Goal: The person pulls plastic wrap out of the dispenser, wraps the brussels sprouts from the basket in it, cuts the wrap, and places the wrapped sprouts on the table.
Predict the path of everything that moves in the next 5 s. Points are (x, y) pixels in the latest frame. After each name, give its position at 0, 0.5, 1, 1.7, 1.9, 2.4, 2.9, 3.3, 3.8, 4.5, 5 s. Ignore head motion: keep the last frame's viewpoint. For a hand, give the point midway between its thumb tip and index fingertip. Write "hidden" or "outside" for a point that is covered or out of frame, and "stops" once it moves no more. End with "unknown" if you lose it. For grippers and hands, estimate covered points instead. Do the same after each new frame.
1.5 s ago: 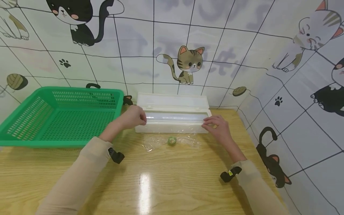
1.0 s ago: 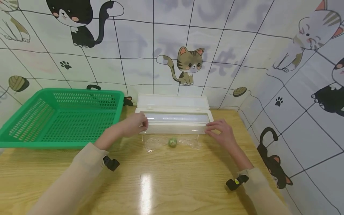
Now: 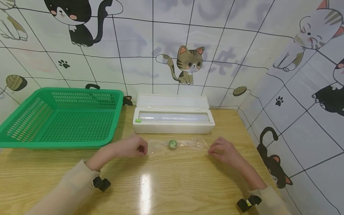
clear plastic wrap sheet: (175, 146) (174, 149) (175, 147) (173, 146) (173, 144) (173, 141) (173, 139) (172, 144) (172, 146) stops
left hand: (146, 156) (146, 160) (159, 141) (175, 143) (175, 143) (173, 141) (173, 141) (171, 144) stops
right hand: (212, 153) (211, 157) (205, 144) (178, 145) (178, 144) (176, 141) (177, 140) (176, 146) (177, 148) (177, 149) (176, 152)

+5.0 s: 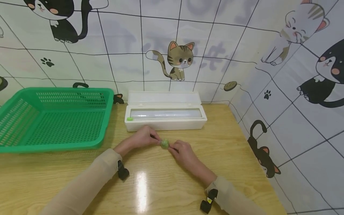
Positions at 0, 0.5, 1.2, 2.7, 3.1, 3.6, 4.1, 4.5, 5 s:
green brussels sprout: (165, 144) (164, 150) (162, 158) stops
clear plastic wrap sheet: (165, 144) (165, 151) (162, 158) (164, 161) stops
left hand: (163, 144) (164, 146) (162, 152) (163, 145) (161, 152) (163, 156) stops
right hand: (170, 149) (170, 159) (166, 169) (171, 163) (169, 153) (166, 155) stops

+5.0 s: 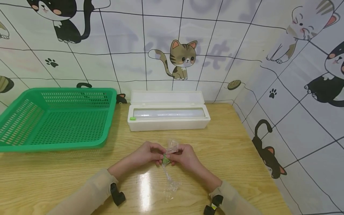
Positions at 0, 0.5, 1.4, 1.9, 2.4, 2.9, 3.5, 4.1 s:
right hand: (168, 156) (169, 159) (171, 163) (171, 161) (171, 160) (169, 163) stops

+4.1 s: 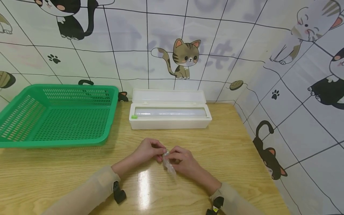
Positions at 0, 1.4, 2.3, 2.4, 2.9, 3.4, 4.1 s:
clear plastic wrap sheet: (168, 162) (170, 156) (168, 151) stops
right hand: (168, 162) (168, 159) (171, 153) (170, 154) (168, 156) (170, 152) (169, 150)

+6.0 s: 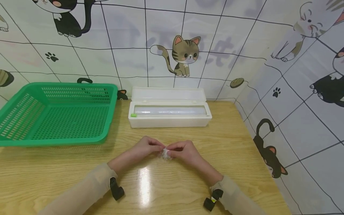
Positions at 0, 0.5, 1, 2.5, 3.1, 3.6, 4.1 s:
green brussels sprout: (166, 153) (166, 153) (167, 150) (166, 148) (165, 142) (166, 139) (163, 137)
clear plastic wrap sheet: (166, 153) (166, 153) (167, 150) (166, 148) (164, 143) (166, 140) (163, 138)
left hand: (166, 150) (167, 154) (166, 148) (170, 152) (169, 144) (165, 138) (163, 137)
right hand: (168, 152) (167, 154) (168, 151) (171, 149) (170, 143) (168, 140) (165, 138)

